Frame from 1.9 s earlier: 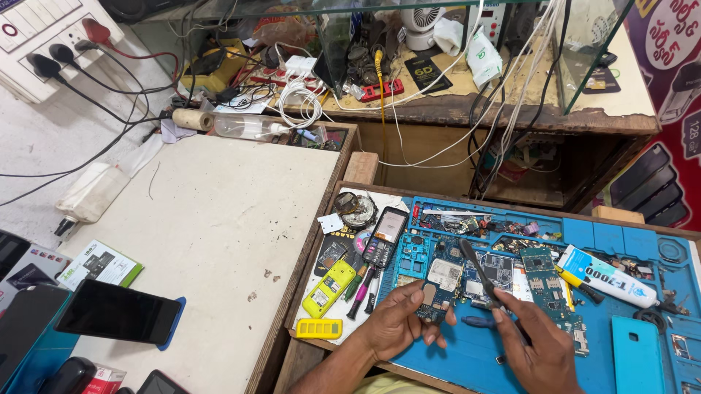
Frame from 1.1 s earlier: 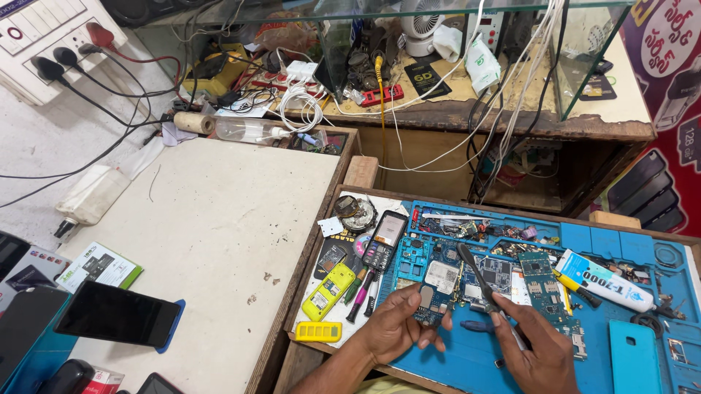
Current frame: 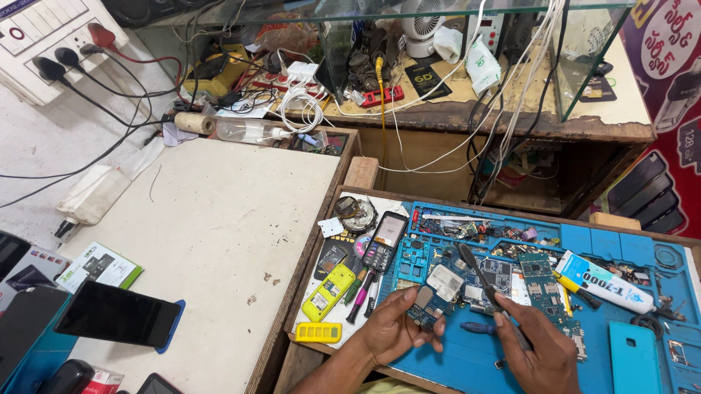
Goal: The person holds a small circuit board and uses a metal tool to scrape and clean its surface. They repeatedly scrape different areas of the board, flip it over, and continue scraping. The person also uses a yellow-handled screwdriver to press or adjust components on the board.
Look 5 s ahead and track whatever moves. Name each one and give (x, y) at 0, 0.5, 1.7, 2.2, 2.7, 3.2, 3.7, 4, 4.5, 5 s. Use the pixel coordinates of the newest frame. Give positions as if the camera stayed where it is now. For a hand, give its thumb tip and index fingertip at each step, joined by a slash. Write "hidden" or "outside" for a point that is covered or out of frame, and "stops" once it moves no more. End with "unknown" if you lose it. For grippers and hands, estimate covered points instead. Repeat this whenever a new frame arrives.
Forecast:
small blue circuit board with silver shields: (440, 290) (433, 286) (412, 264) (418, 268) (403, 267) (397, 280) (392, 280) (403, 288) (395, 281) (399, 279)
long dark gray brush-like scraping tool: (492, 297) (483, 301) (464, 315) (456, 324) (466, 311) (473, 308) (469, 308) (471, 306) (469, 307) (478, 302)
left hand: (409, 287)/(437, 308) (406, 281)/(435, 300) (403, 284)/(428, 274) (393, 270)/(435, 279) (403, 286)/(418, 260) (423, 295)/(408, 258) (423, 292)/(410, 255) (431, 305)/(419, 265) (424, 295)/(410, 258) (423, 294)/(414, 259)
right hand: (498, 320)/(501, 297) (488, 323)/(489, 303) (479, 338)/(472, 312) (473, 348)/(463, 325) (481, 334)/(476, 310) (483, 332)/(479, 308) (480, 332)/(473, 307) (480, 329)/(477, 303) (480, 330)/(475, 304) (486, 324)/(485, 297)

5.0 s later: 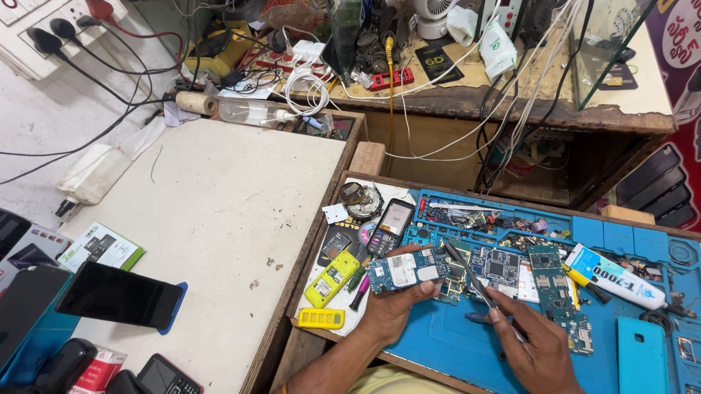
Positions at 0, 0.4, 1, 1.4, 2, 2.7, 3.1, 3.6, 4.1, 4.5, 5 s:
small blue circuit board with silver shields: (406, 269) (399, 266) (394, 266) (411, 277) (405, 270) (396, 265) (406, 276) (395, 263) (399, 267) (396, 261) (394, 258)
long dark gray brush-like scraping tool: (485, 294) (479, 296) (473, 303) (477, 299) stops
left hand: (431, 286)/(422, 250) (426, 280)/(414, 245) (423, 275)/(407, 244) (441, 296)/(430, 258) (432, 286)/(420, 248) (424, 277)/(408, 244) (433, 289)/(421, 252) (421, 276)/(408, 243) (428, 279)/(415, 246) (420, 274)/(405, 241) (416, 272)/(405, 241)
right hand: (493, 317)/(492, 290) (488, 319)/(484, 296) stops

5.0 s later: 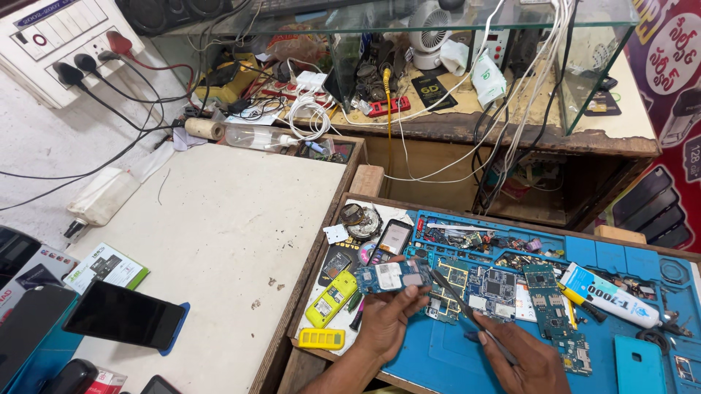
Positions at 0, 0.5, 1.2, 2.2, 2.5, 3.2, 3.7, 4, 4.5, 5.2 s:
small blue circuit board with silver shields: (392, 276) (395, 276) (406, 290) (400, 293) (405, 294) (423, 287) (399, 268) (421, 278) (416, 271) (403, 276)
left hand: (414, 289)/(403, 259) (413, 290)/(407, 260) (431, 307)/(420, 270) (427, 301)/(410, 267) (431, 305)/(416, 270) (430, 307)/(441, 287) (401, 280)/(415, 262) (416, 291)/(437, 290) (392, 275)/(425, 274) (418, 293)/(420, 268)

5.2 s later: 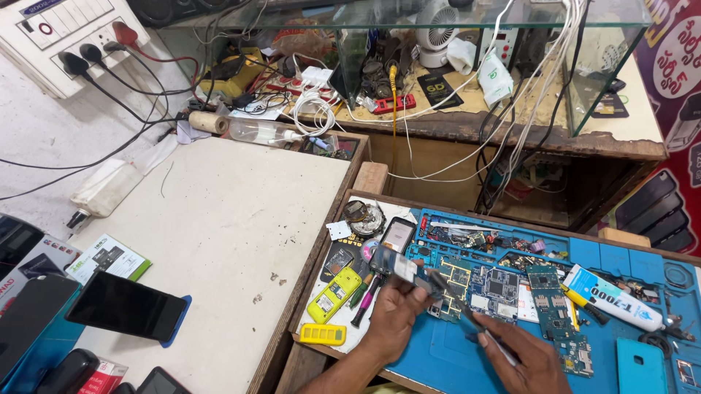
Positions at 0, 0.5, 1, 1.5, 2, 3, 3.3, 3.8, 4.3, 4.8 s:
small blue circuit board with silver shields: (407, 273) (397, 282) (410, 289) (420, 291) (415, 285) (401, 278) (409, 276) (408, 277) (404, 269) (416, 272)
long dark gray brush-like scraping tool: (472, 318) (472, 315) (475, 312) (478, 310) (481, 307) (473, 316) stops
left hand: (422, 289)/(424, 265) (423, 288)/(404, 257) (434, 302)/(420, 267) (440, 309)/(433, 274) (436, 304)/(429, 266) (426, 293)/(412, 260) (429, 295)/(418, 262) (428, 294)/(414, 261) (422, 289)/(413, 258) (415, 283)/(426, 262)

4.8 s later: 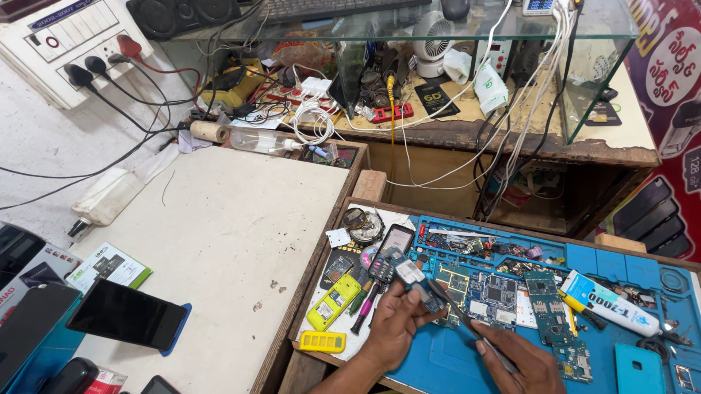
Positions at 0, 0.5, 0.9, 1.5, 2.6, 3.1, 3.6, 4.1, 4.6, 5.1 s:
small blue circuit board with silver shields: (414, 279) (424, 286) (448, 318) (454, 321) (432, 304) (423, 296) (425, 301) (428, 304) (431, 302) (442, 308)
long dark gray brush-like scraping tool: (471, 324) (467, 328) (480, 321) (484, 317) (487, 316) (484, 319) (485, 316) (489, 315) (491, 315) (483, 317)
left hand: (413, 290)/(424, 269) (417, 292)/(434, 275) (434, 321)/(461, 321) (445, 332)/(466, 316) (409, 285)/(456, 302) (402, 280)/(446, 296) (406, 284)/(448, 300) (409, 287)/(452, 306) (412, 289)/(452, 301) (428, 311)/(453, 300)
right hand: (480, 344)/(476, 320) (479, 349)/(473, 326) (489, 345)/(488, 321) (493, 341)/(491, 317) (492, 336)/(494, 316) (488, 339)/(488, 321) (489, 339)/(490, 317) (495, 339)/(494, 314) (497, 338)/(496, 316) (490, 343)/(489, 320)

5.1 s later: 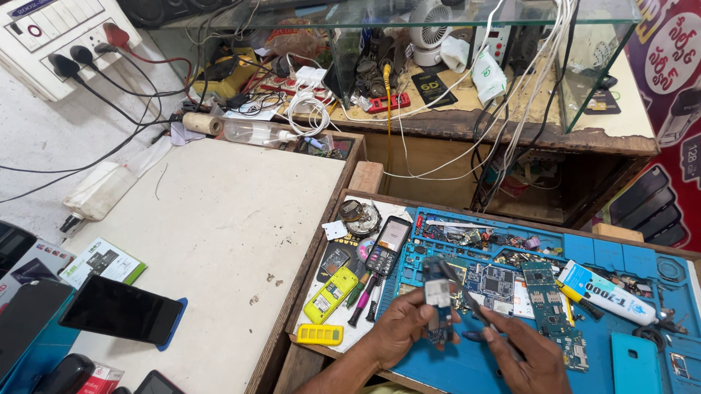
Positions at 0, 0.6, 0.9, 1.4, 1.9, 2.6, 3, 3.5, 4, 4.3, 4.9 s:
small blue circuit board with silver shields: (439, 301) (401, 276) (398, 273) (403, 273) (400, 272) (396, 269) (412, 278) (436, 306) (426, 296) (436, 308) (434, 307)
long dark gray brush-like scraping tool: (480, 310) (469, 321) (470, 320) (466, 325) (466, 325) (468, 317) (468, 316) (482, 310) (476, 310) (485, 309) (486, 307)
left hand: (425, 305)/(450, 293) (418, 295)/(410, 262) (407, 287)/(404, 260) (411, 290)/(414, 264) (413, 286)/(409, 261) (397, 278)/(405, 261) (408, 289)/(425, 272) (420, 302)/(452, 302) (409, 288)/(446, 294) (418, 296)/(456, 309) (415, 298)/(451, 305)
right hand: (487, 335)/(486, 312) (477, 342)/(472, 317) (480, 341)/(476, 315) (478, 344)/(474, 319) (480, 348)/(471, 321) (482, 340)/(474, 313) (480, 337)/(474, 314) (490, 332)/(488, 309) (486, 336)/(483, 310) (493, 333)/(492, 309) (493, 331)/(492, 307)

